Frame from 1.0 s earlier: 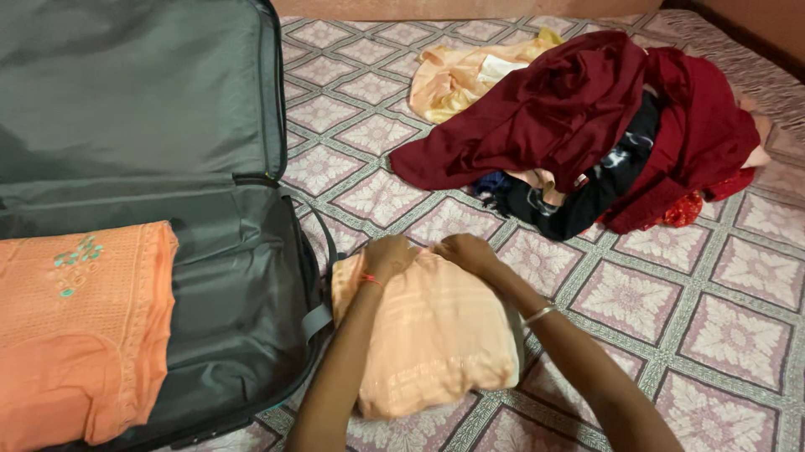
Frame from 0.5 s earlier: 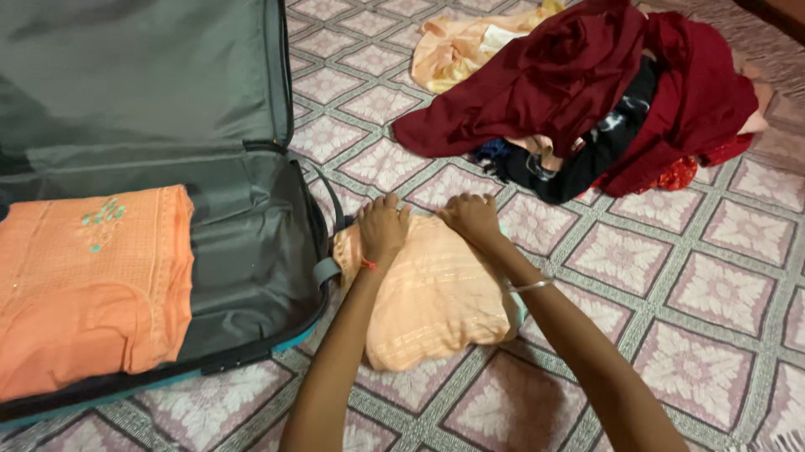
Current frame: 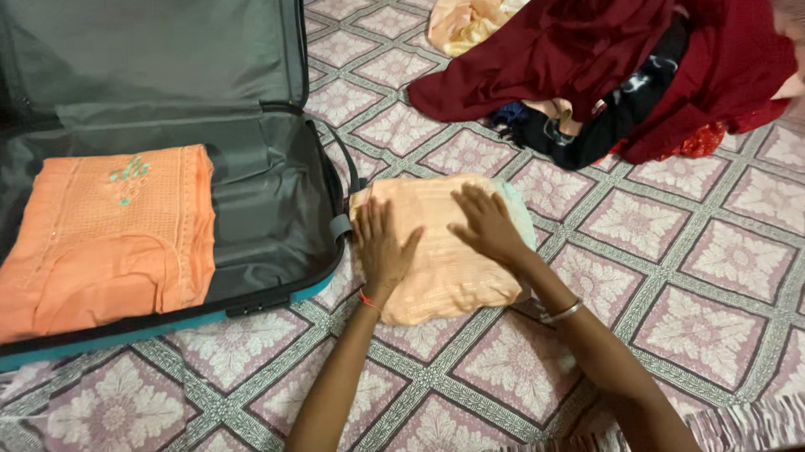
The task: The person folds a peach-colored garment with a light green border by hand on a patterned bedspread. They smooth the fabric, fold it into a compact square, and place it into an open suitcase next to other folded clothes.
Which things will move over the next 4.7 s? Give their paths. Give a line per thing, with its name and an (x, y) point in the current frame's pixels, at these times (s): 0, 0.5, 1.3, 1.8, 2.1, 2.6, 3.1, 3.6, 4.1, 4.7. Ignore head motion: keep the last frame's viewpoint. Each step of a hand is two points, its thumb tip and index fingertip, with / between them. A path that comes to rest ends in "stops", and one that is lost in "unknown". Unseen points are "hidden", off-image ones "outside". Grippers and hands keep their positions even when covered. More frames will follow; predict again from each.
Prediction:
folded peach garment with light green border: (440, 249) (444, 241) (442, 240) (443, 242) (438, 236) (426, 234) (342, 202) (246, 160) (163, 179) (165, 207)
left hand: (421, 228)/(384, 199) (391, 231)/(378, 204) (402, 221)/(383, 205) (385, 228)/(391, 223) (384, 225)/(393, 219) (346, 212)/(371, 200) (241, 185)/(273, 167) (139, 128)/(183, 117) (67, 146)/(106, 152) (56, 179)/(91, 187)
right hand: (450, 227)/(453, 190) (486, 212)/(483, 191) (481, 217)/(486, 191) (501, 206)/(484, 204) (478, 201)/(445, 210) (470, 219)/(447, 217) (393, 180)/(373, 175) (278, 130)/(264, 136) (180, 147)/(173, 162) (203, 176)/(193, 201)

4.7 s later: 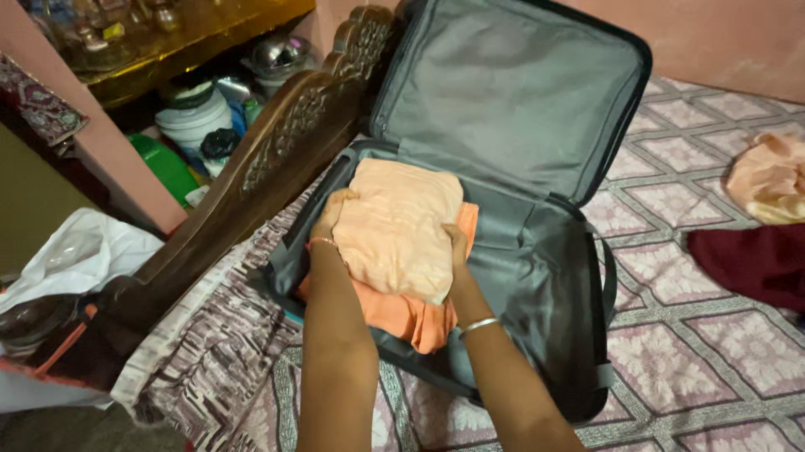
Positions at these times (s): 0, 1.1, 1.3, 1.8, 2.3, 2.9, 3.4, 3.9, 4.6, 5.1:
left hand: (350, 182)/(362, 194) (381, 181)/(379, 195) (377, 191)/(357, 204) (414, 198)/(389, 171) (414, 206)/(387, 173) (369, 268)/(387, 230) (381, 274)/(377, 224) (388, 292)/(365, 217) (423, 251)/(415, 211) (555, 297)/(556, 253)
right hand: (441, 220)/(419, 233) (444, 216)/(446, 229) (435, 221)/(444, 229) (416, 210)/(438, 189) (412, 214)/(434, 192) (399, 305)/(391, 250) (398, 274)/(396, 233) (389, 275)/(402, 227) (435, 253)/(438, 219) (558, 289)/(563, 255)

